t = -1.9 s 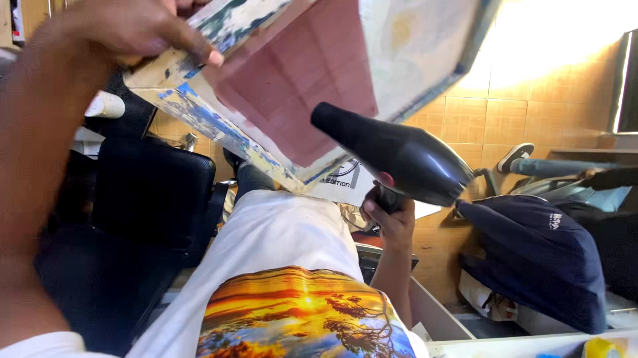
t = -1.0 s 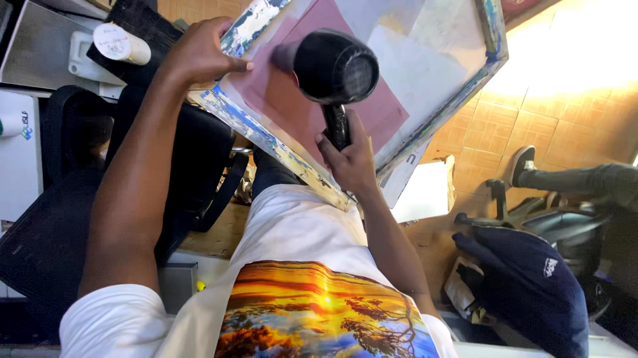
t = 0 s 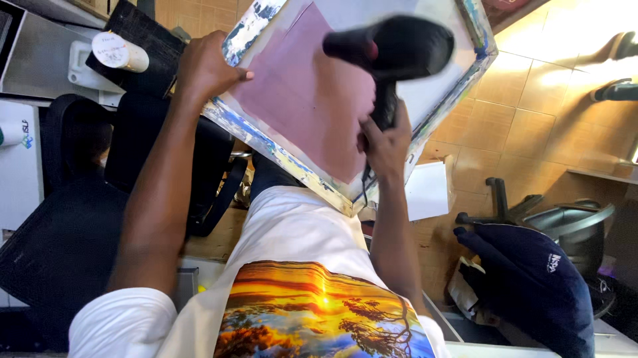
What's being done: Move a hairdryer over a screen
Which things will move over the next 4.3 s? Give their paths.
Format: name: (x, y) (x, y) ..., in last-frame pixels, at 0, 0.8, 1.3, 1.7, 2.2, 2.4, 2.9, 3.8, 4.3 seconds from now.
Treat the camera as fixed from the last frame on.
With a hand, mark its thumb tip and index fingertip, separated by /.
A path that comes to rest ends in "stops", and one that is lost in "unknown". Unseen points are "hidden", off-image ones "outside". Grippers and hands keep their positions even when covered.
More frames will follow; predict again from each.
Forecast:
black hairdryer: (394, 52) (316, 109) (384, 28) (388, 25) (384, 36) (375, 66) (387, 157) (434, 128) (389, 79)
blue-stained printing screen with one mauve patch: (349, 80) (364, 77) (365, 78) (365, 77) (368, 77) (375, 78) (371, 83) (369, 89) (370, 92)
left hand: (255, 74)/(230, 49) (250, 57)/(246, 70) (258, 62)/(254, 71) (267, 69)/(262, 67) (268, 71)/(262, 74) (269, 68)/(259, 80) (283, 90)/(248, 61) (270, 89)/(249, 78) (270, 84)/(250, 76)
right hand: (358, 113)/(376, 116) (314, 170)/(323, 157) (355, 98)/(372, 101) (359, 98)/(377, 100) (358, 105)/(376, 108) (350, 132)/(366, 132) (371, 206)/(380, 200) (400, 172)/(411, 170) (362, 140)/(371, 136)

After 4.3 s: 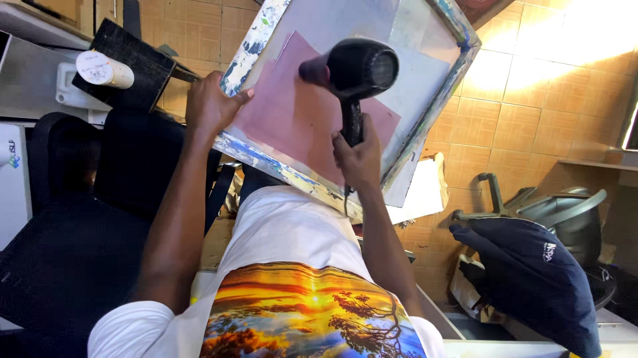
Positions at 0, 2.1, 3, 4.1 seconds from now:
black hairdryer: (355, 72) (427, 150) (414, 139) (414, 139)
blue-stained printing screen with one mauve patch: (344, 89) (179, 41) (216, 95) (319, 42)
left hand: (245, 88)/(226, 82) (51, 114)/(50, 113) (124, 120)/(127, 130) outside/(248, 2)
right hand: (336, 134)/(344, 130) (396, 178)/(397, 179) (367, 140)/(370, 131) (317, 95)/(324, 93)

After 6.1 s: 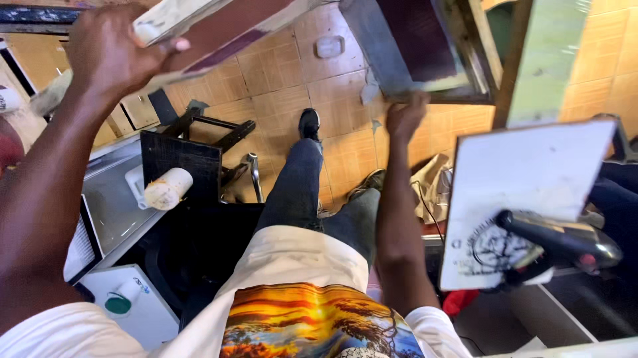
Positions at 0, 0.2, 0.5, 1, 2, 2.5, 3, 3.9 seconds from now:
black hairdryer: (558, 242) (558, 242) (558, 242) (601, 247) outside (609, 343) (604, 292) (569, 243)
white printing screen with two purple patches and lettering: (204, 35) (215, 125) hidden hidden (539, 208) (554, 222) (544, 221) (557, 241)
left hand: (189, 40)/outside (165, 131)/(122, 112) unknown
right hand: (402, 103)/(407, 91) (360, 174)/(362, 165) (512, 251)/(517, 250) (551, 270)/(554, 266) outside/(588, 356) outside/(551, 341) (531, 311)/(544, 302) (497, 274)/(507, 263)

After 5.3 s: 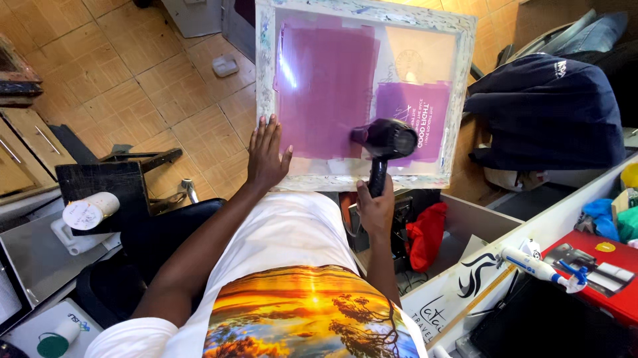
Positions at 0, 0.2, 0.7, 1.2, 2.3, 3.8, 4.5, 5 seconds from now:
black hairdryer: (387, 141) (383, 134) (393, 98) (395, 49) (338, 91) (309, 76) (330, 135) (374, 89)
white printing screen with two purple patches and lettering: (363, 94) (363, 97) (362, 91) (362, 92) (360, 93) (362, 96) (351, 100) (335, 105)
left hand: (291, 147)/(281, 127) (291, 147)/(279, 126) (279, 145)/(256, 120) (266, 145)/(247, 130) (286, 141)/(281, 121) (293, 146)/(275, 122) (278, 153)/(253, 121) (244, 149)/(218, 120)
right hand: (363, 182)/(368, 177) (360, 176)/(364, 175) (372, 143)/(379, 142) (373, 101)/(382, 97) (328, 144)/(336, 142) (307, 138)/(315, 126) (324, 186)/(330, 175) (353, 142)/(361, 139)

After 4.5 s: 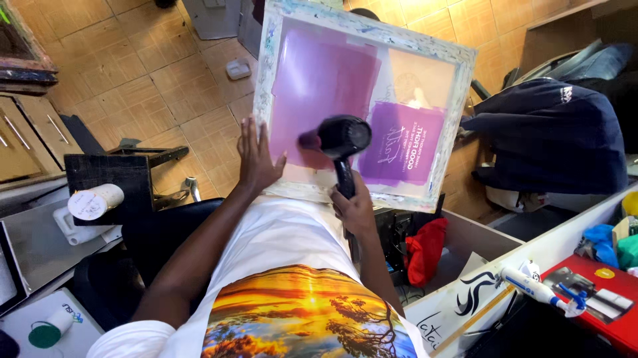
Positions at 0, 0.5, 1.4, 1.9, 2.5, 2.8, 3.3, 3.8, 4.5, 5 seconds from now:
black hairdryer: (340, 138) (386, 97) (334, 88) (312, 36) (283, 21) (281, 95) (323, 150) (378, 148) (387, 77) (380, 41)
white printing screen with two purple patches and lettering: (362, 107) (346, 110) (342, 111) (343, 109) (349, 108) (348, 110) (346, 109) (352, 110) stops
left hand: (287, 153)/(264, 121) (254, 147)/(231, 117) (262, 130)/(250, 101) (270, 118)/(252, 88) (269, 145)/(250, 119) (273, 168)/(244, 134) (284, 171)/(257, 136) (284, 171)/(258, 138) (282, 168)/(252, 136) (258, 158)/(242, 132)
right hand: (330, 188)/(337, 178) (362, 147)/(370, 145) (324, 144)/(331, 131) (304, 101)/(315, 94) (287, 92)/(293, 73) (289, 155)/(293, 134) (324, 203)/(327, 185) (360, 199)/(365, 192) (360, 129)/(370, 129) (360, 104)/(369, 91)

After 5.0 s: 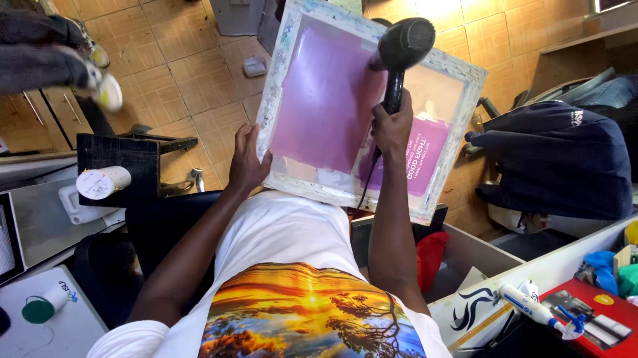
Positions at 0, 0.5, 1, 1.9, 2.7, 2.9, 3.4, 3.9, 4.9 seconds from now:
black hairdryer: (403, 48) (363, 30) (327, 22) (349, 148) (404, 144) (416, 115) (423, 65) (387, 32) (337, 114)
left hand: (271, 152)/(258, 126) (270, 154)/(271, 142) (264, 156)/(257, 138) (298, 165)/(286, 137) (293, 160)/(285, 138) (293, 161)/(287, 137) (292, 162)/(286, 140) (296, 163)/(291, 142) (303, 158)/(295, 131)
right hand: (377, 107)/(387, 95) (341, 93)/(351, 83) (317, 93)/(325, 74) (339, 202)/(344, 184) (377, 189)/(386, 185) (383, 159)/(392, 160) (387, 110)/(397, 113) (363, 86)/(370, 84) (328, 163)/(335, 161)

